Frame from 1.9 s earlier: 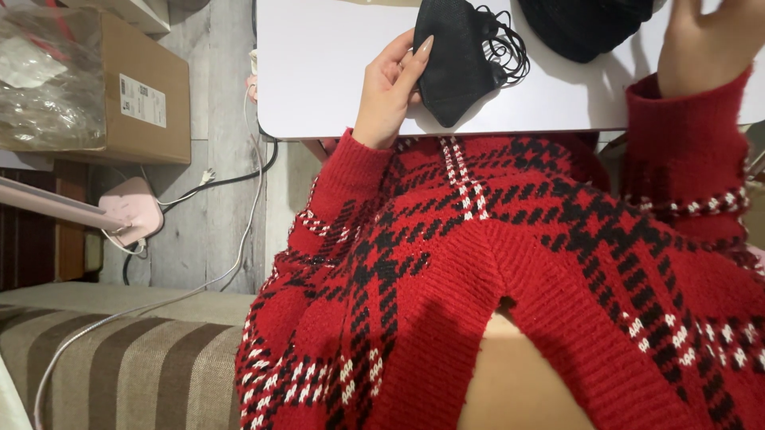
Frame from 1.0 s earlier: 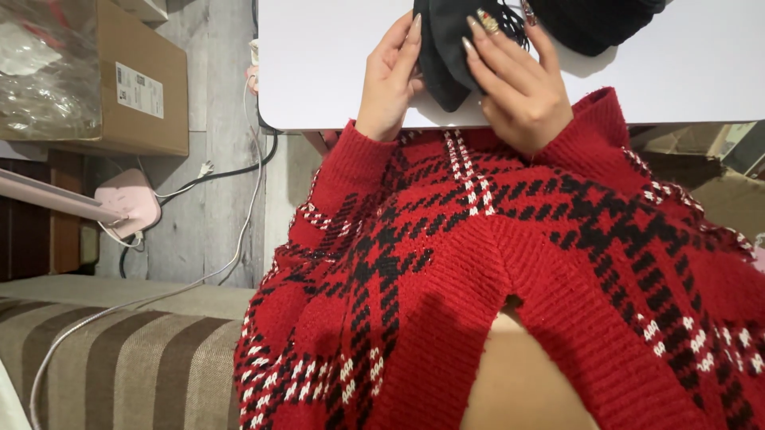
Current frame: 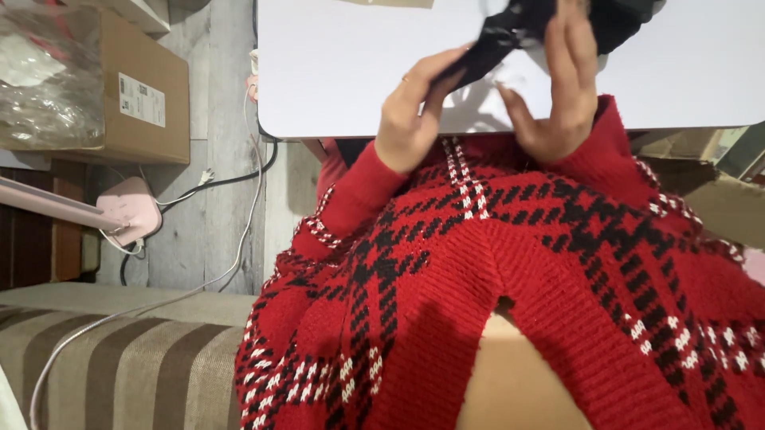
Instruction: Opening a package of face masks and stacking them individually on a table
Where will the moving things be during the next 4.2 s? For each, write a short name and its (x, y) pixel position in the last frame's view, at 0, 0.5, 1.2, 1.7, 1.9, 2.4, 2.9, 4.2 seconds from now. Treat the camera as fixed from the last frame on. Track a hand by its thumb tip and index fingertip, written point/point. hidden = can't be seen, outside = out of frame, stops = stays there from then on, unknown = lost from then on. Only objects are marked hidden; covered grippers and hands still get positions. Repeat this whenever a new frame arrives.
small stack of black face masks: (488, 50) (495, 55) (456, 54) (455, 56) (452, 55) (450, 51) (457, 66) (459, 58)
black face mask: hidden hidden outside outside outside (516, 13) (472, 50) hidden
left hand: (451, 79)/(459, 49) (461, 92)/(464, 56) (432, 47)/(425, 21) (438, 53)/(444, 33) (422, 49)/(434, 27) (418, 48)/(431, 21) (419, 49)/(428, 23) (422, 52)/(434, 24)
right hand: (504, 79)/(557, 26) (509, 59)/(543, 23) (606, 8)/outside outside outside (510, 72)/(479, 54) (466, 87)/(440, 93) (574, 37)/(569, 21)

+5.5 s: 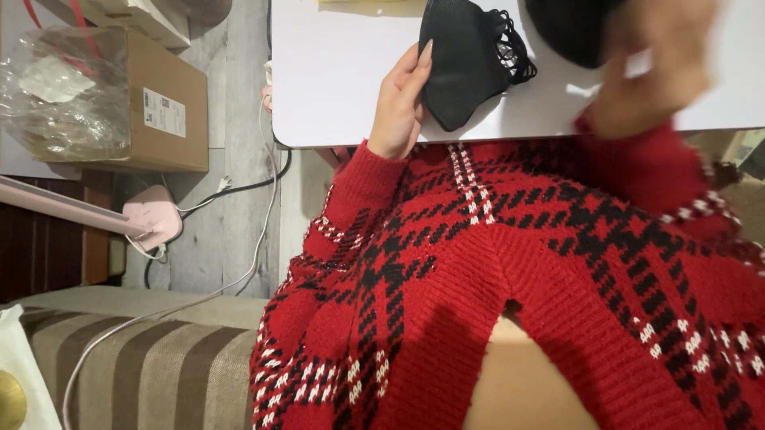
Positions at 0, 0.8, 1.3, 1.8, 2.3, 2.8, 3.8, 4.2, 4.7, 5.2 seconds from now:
small stack of black face masks: (466, 63) (463, 63) (461, 61) (465, 70) (466, 65) (459, 65) (467, 68) (465, 68) (451, 78) (463, 64)

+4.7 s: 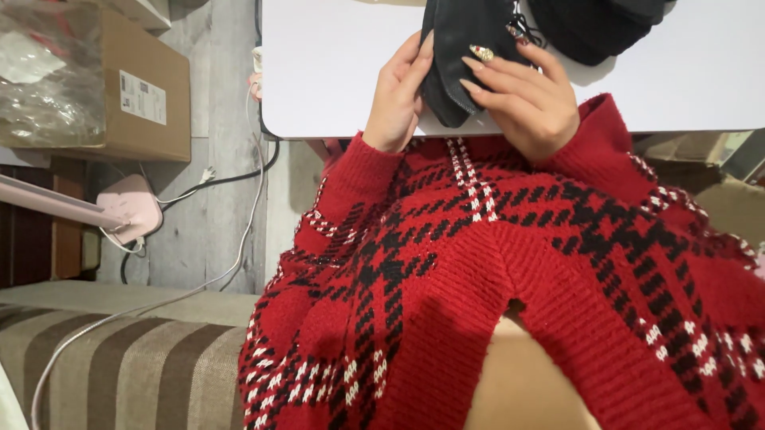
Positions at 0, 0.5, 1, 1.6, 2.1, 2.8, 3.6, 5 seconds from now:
small stack of black face masks: (452, 69) (466, 55) (497, 53) (481, 44) (473, 50) (469, 48) (456, 49) (471, 39)
black face mask: hidden hidden hidden hidden (612, 2) outside (484, 35) (475, 31)
left hand: (431, 51)/(443, 23) (426, 48)/(437, 20) (449, 88)/(470, 51) (448, 62)/(443, 26) (450, 50)/(451, 23) (437, 48)/(443, 20) (427, 42)/(441, 15) (428, 44)/(439, 15)
right hand: (484, 88)/(470, 88) (477, 95)/(458, 91) (508, 67)/(549, 17) (572, 28)/outside outside/(649, 12) outside (481, 74)/(455, 74) (460, 109)/(448, 69)

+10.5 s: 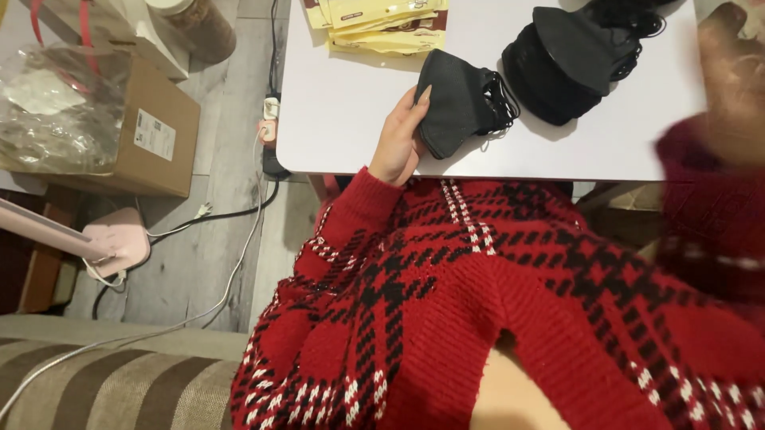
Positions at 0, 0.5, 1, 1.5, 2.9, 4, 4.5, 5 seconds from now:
black face mask: (576, 45) (579, 45) (583, 44) (456, 99) hidden hidden hidden hidden
black face mask: hidden hidden hidden hidden (589, 69) (577, 73) (578, 74) (522, 87)
right hand: (724, 8)/(727, 63) (572, 77)/(583, 46) (600, 52)/(595, 38) (550, 84)/(542, 75) (493, 141)/(480, 123) (577, 68)/(593, 74) (592, 59)/(599, 76) (646, 46)/(643, 61)

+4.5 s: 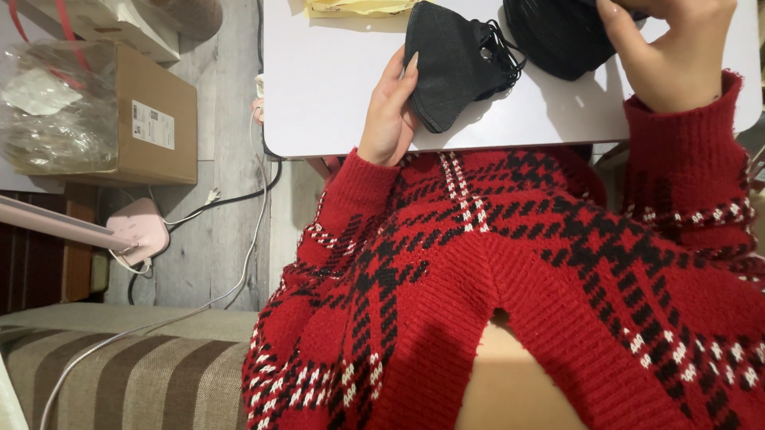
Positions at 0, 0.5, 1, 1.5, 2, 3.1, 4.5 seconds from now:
small stack of black face masks: (452, 66) (454, 65) (436, 73) (446, 68) (447, 64) (455, 65) (435, 59)
black face mask: (591, 12) (523, 35) (453, 59) (447, 62) (448, 59) hidden hidden
black face mask: hidden hidden (594, 16) (594, 16) (594, 16) outside (463, 47)
right hand: outside/(616, 11) outside (463, 95)/(436, 86) (450, 105)/(421, 100) (433, 140)/(430, 93) (583, 16)/outside (467, 91)/(453, 71)

